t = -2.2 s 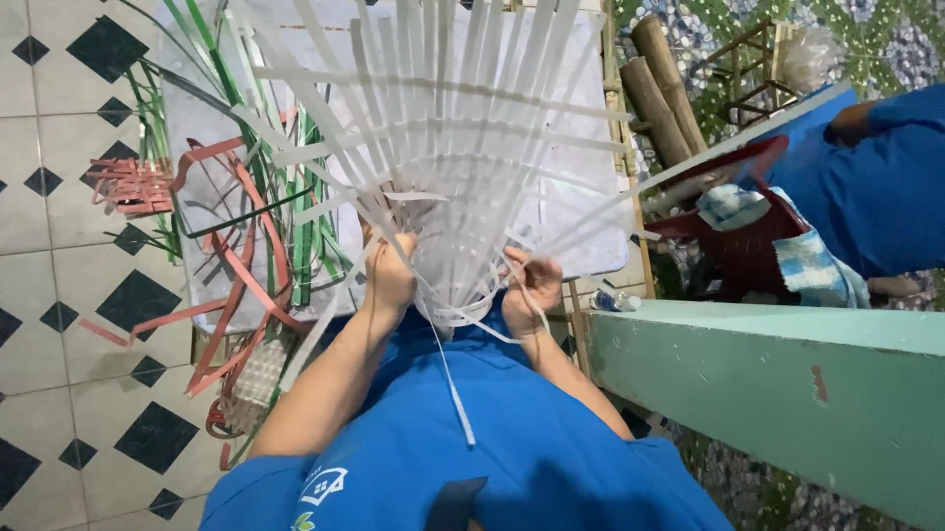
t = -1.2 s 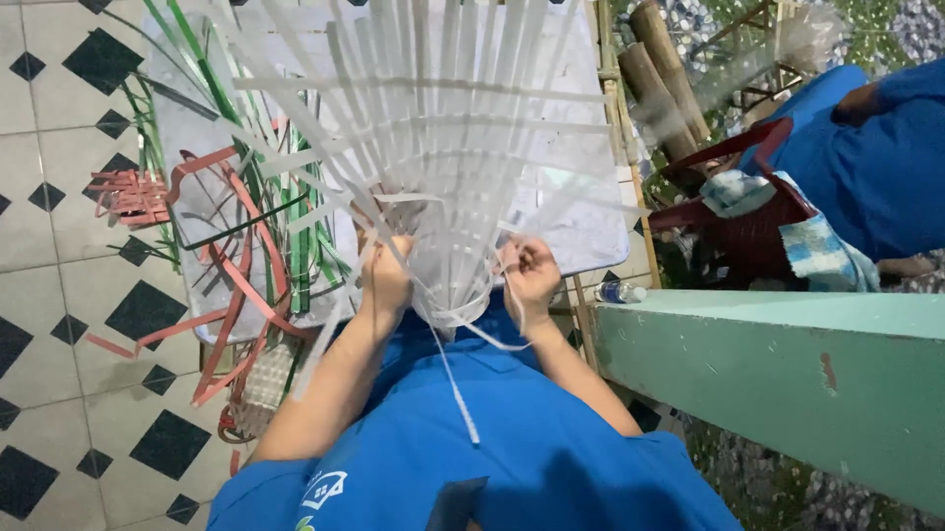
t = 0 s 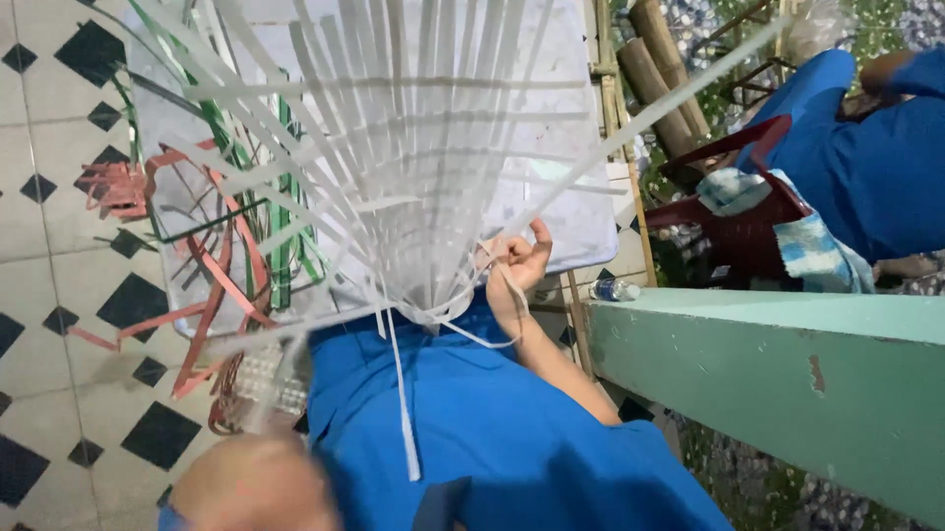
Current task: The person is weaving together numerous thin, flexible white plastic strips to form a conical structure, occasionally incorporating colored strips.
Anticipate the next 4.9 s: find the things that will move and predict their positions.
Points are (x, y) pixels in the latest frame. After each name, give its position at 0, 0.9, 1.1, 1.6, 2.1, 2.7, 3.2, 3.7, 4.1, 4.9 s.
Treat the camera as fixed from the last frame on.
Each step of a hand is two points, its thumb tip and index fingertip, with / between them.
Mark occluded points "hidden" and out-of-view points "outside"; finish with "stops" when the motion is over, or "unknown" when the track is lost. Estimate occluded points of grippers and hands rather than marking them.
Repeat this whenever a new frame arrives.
white woven plastic strip cone: (425, 180) (421, 186) (417, 181) (410, 177) (407, 177) (406, 178) (415, 175) (397, 176) (403, 174) (405, 173)
right hand: (503, 237)/(533, 223) (502, 236)/(523, 222) (496, 234)/(516, 218) (499, 229)/(521, 206) (491, 228)/(503, 210) (487, 229)/(501, 212) (490, 220)/(497, 208) (603, 246)/(598, 223) (503, 139)/(507, 132) (532, 135)/(535, 117)

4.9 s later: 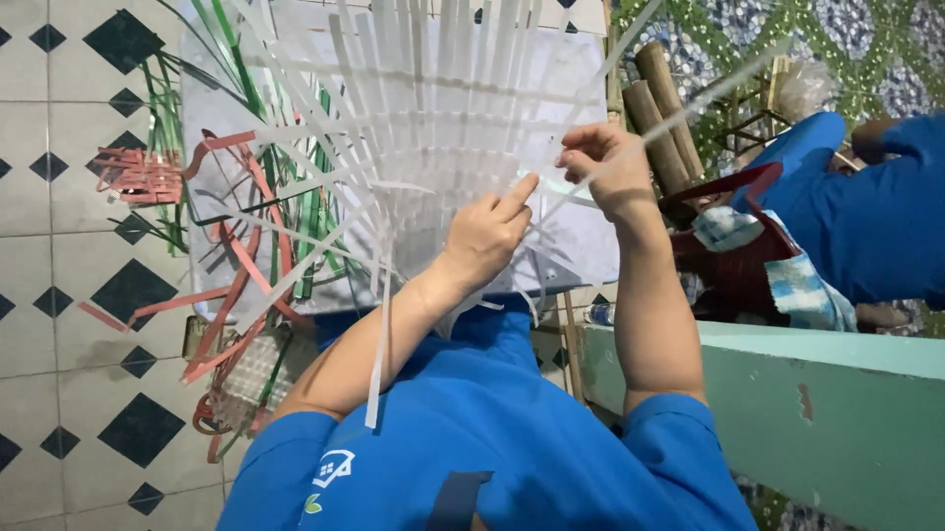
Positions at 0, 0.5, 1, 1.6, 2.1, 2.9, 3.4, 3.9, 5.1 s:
white woven plastic strip cone: (443, 180) (439, 182) (441, 182) (440, 181) (432, 180) (424, 186) (403, 185) (405, 198) (451, 198)
left hand: (518, 205)/(513, 222) (523, 209)/(512, 224) (521, 224)/(527, 221) (553, 195)/(554, 147) (545, 192)/(545, 186) (535, 195)/(543, 171) (490, 175)/(498, 159) (464, 131)/(462, 57) unknown
right hand: (562, 155)/(565, 139) (573, 150)/(580, 138) (563, 162)/(566, 169) (571, 174)/(574, 188) (588, 187)/(587, 191) (528, 162)/(525, 171) (507, 163)/(505, 182) (495, 171)/(516, 203) (536, 185)/(534, 188)

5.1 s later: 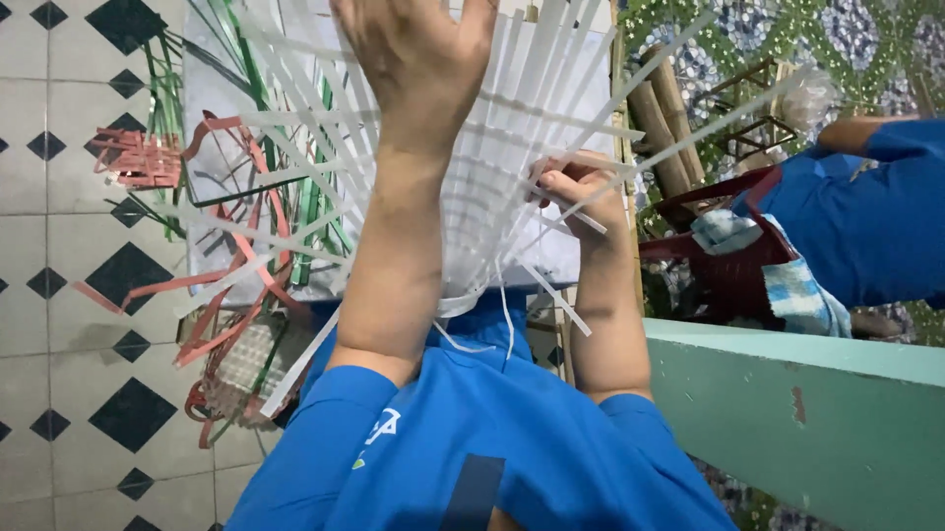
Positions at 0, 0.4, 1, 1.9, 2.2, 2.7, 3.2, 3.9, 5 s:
white woven plastic strip cone: (455, 184) (463, 183) (465, 184) (443, 190) (442, 189) (451, 190) (457, 184) (416, 190) (443, 196)
right hand: (540, 174)/(538, 177) (538, 171)/(537, 165) (534, 166)/(529, 155) (516, 173)/(523, 172) (515, 175)/(522, 174) (572, 222)/(566, 196) (539, 190)/(548, 189) (502, 185)/(491, 170) (546, 156)/(535, 154)

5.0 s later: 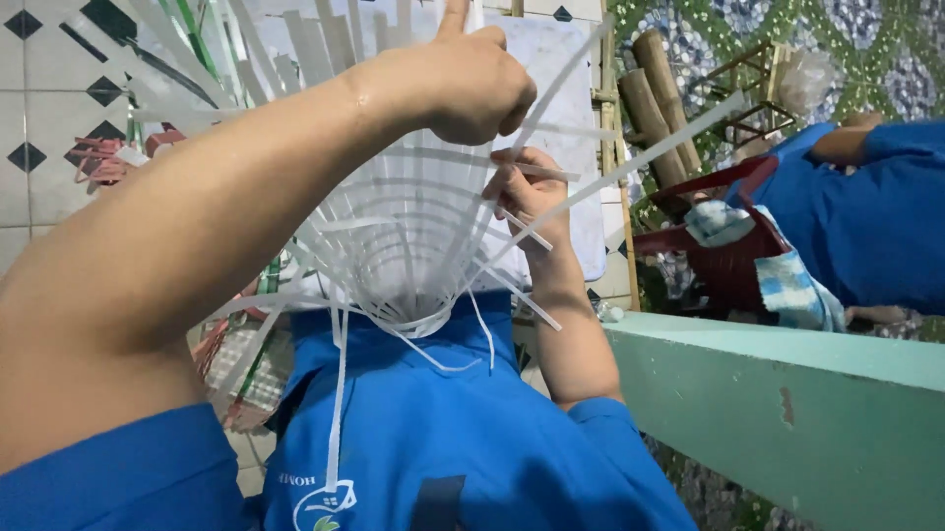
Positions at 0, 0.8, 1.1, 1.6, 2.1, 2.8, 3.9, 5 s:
white woven plastic strip cone: (399, 207) (405, 206) (405, 211) (397, 210) (408, 219) (417, 215) (411, 221) (405, 214)
left hand: (487, 109)/(501, 135) (485, 129)/(502, 152) (483, 125)/(501, 152) (465, 114)/(486, 142) (527, 146)/(544, 159) (499, 125)/(490, 140) (467, 74)/(438, 72) (288, 145)/(312, 44)
right hand: (504, 162)/(497, 159) (563, 152)/(566, 134) (585, 127)/(588, 126) (624, 158)/(615, 158) (537, 129)/(546, 119) (530, 237)/(531, 225) (511, 213)/(509, 216) (390, 126)/(386, 89)

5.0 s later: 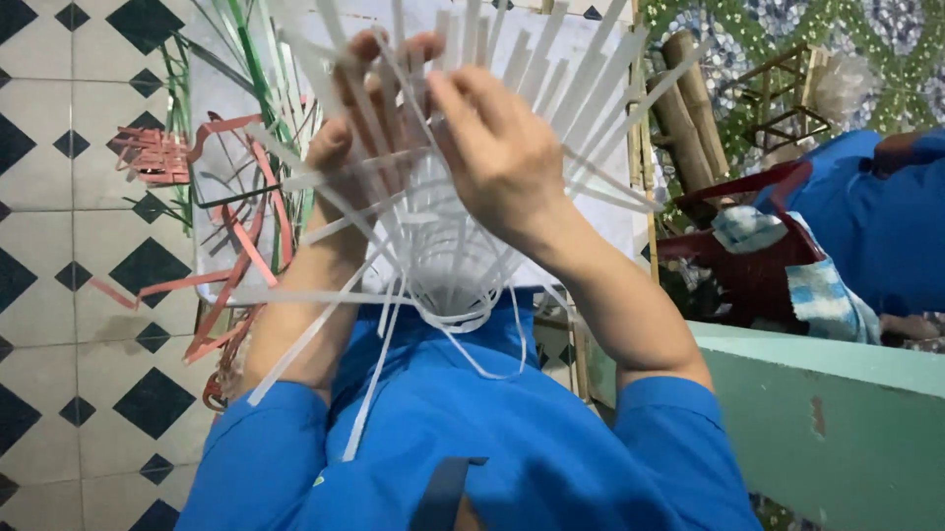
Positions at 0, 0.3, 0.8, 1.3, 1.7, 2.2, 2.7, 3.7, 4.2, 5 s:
left hand: (345, 133)/(372, 36) (347, 139)/(405, 92) (343, 159)/(374, 90) (327, 172)/(358, 92) (343, 101)/(353, 105) (301, 115)/(337, 99) (334, 88)/(340, 37) (357, 215)/(403, 111) (390, 172)/(443, 95) (395, 169)/(451, 95)
right hand: (438, 117)/(438, 81) (448, 110)/(448, 94) (461, 117)/(451, 110) (453, 122)/(445, 113) (450, 121)/(444, 110) (447, 122)/(439, 113) (461, 124)/(452, 111) (463, 146)/(455, 118) (469, 186)/(455, 116) (465, 192)/(449, 126)

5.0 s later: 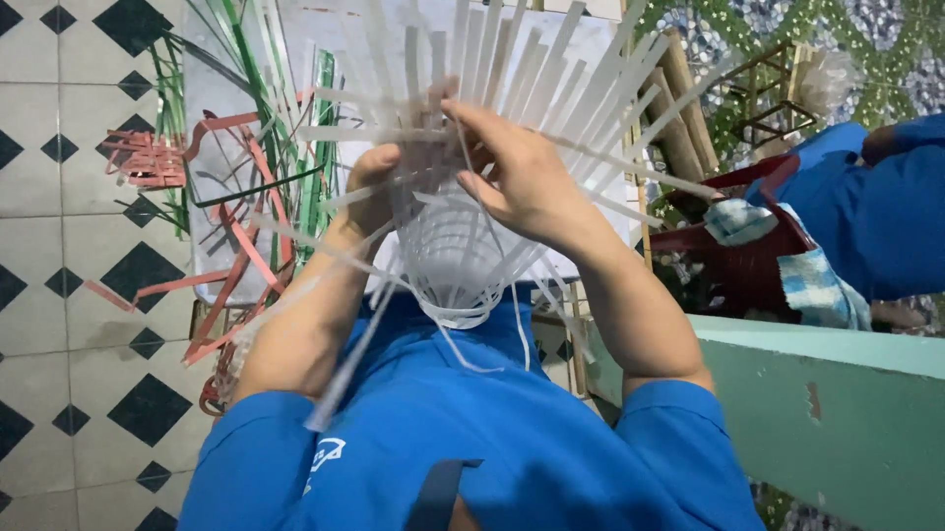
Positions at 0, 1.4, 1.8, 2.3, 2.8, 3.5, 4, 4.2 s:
white woven plastic strip cone: (461, 192) (460, 201) (465, 204) (437, 166) (447, 168) (459, 177) (453, 169) (446, 167)
left hand: (398, 154)/(452, 81) (360, 155)/(372, 158) (384, 183)/(375, 205) (339, 99)/(357, 63) (371, 142)/(380, 93) (226, 149)/(237, 19) (303, 146)/(257, 53) (286, 119)/(258, 40)
right hand: (467, 179)/(451, 111) (550, 182)/(547, 174) (548, 164)/(547, 174) (530, 119)/(516, 117) (544, 137)/(528, 125) (572, 175)/(559, 115) (561, 160)/(549, 135) (550, 154)/(531, 137)

